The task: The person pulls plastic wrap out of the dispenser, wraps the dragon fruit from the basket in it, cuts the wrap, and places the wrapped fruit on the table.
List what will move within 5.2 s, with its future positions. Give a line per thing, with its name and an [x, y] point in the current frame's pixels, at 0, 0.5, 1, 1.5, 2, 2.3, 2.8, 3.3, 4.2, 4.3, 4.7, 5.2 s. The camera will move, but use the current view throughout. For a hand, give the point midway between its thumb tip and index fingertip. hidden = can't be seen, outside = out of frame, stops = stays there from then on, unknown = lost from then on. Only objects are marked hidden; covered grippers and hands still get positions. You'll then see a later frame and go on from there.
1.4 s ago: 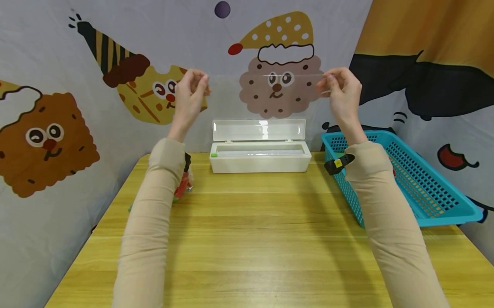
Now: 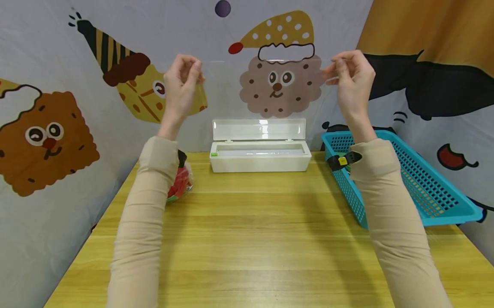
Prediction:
clear plastic wrap sheet: [262, 105] [263, 103] [262, 104] [265, 116] [267, 142] [267, 159] [268, 189] [267, 206] [265, 215] stops
left hand: [202, 63] [200, 59] [198, 61] [197, 87] [197, 134] [195, 162] [198, 215] [204, 249] [215, 270] [216, 271] [223, 263] [225, 269]
right hand: [335, 56] [339, 52] [342, 55] [352, 82] [356, 131] [357, 160] [350, 215] [339, 248] [326, 266] [326, 265] [324, 265] [322, 267]

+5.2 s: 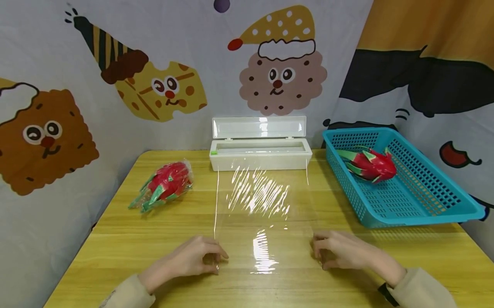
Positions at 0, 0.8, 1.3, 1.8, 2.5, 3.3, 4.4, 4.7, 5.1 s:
red dragon fruit with green leaves: [372, 165] [372, 165] [372, 165] [372, 165] [367, 164] [368, 163] [369, 130] [345, 139] [316, 158]
left hand: [224, 269] [225, 255] unknown
right hand: [322, 267] [317, 252] [330, 233] [363, 145] [371, 160] [375, 164] [378, 129] [355, 138] [325, 159]

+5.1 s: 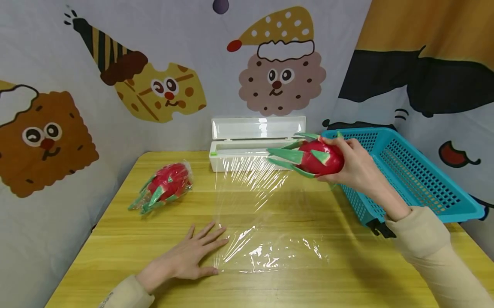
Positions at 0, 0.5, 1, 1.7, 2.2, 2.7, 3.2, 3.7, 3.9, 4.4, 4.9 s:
clear plastic wrap sheet: [265, 216] [265, 216] [265, 216] [265, 216] [265, 216] [264, 215] [263, 211] [260, 205] [261, 199] [263, 197] [265, 197]
red dragon fruit with green leaves: [316, 158] [287, 189] [271, 211] stops
left hand: [225, 256] [225, 257] [226, 256] [225, 256] [222, 266] [221, 271] [221, 268] [225, 255] [231, 231] [240, 195] [250, 207]
right hand: [324, 159] [295, 189] [276, 211] [285, 215] [312, 261] [320, 260] [310, 226] [300, 213] [301, 212] [299, 210] [296, 209]

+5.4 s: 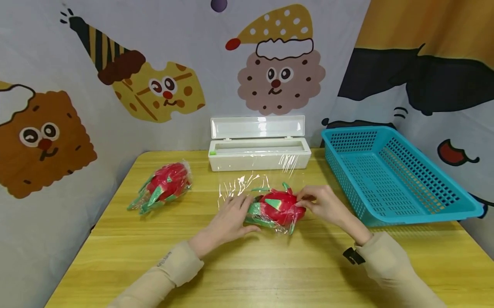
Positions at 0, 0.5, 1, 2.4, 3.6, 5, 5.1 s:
clear plastic wrap sheet: [265, 195] [265, 188] [265, 185] [265, 177] stops
red dragon fruit with green leaves: [276, 210] [274, 197] [273, 191] [270, 178] stops
left hand: [258, 214] [255, 198] [258, 192] [259, 184] [224, 155] [211, 156] [212, 155]
right hand: [299, 205] [295, 187] [293, 186] [281, 170] [277, 152] [211, 160] [211, 160]

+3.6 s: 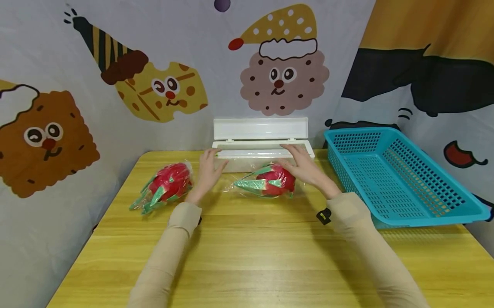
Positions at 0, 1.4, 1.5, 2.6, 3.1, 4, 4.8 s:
left hand: [226, 155] [214, 156] [214, 155] [215, 154] [217, 153] stops
right hand: [280, 153] [213, 161] [214, 160] [221, 161] [222, 162] [263, 155] [292, 158]

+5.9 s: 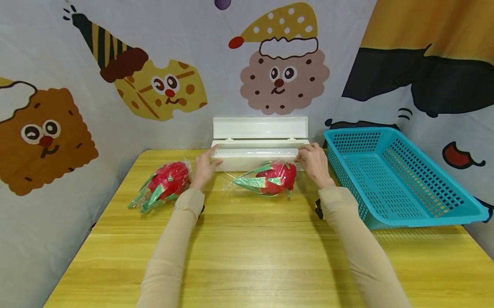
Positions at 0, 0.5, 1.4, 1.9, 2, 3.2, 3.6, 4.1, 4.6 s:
left hand: [220, 152] [227, 167] [238, 176] [241, 183] [240, 182] [238, 175] [238, 176] [240, 183] [238, 182]
right hand: [298, 157] [304, 167] [299, 166] [300, 172] [300, 171] [297, 169] [286, 166] [281, 172] [289, 176]

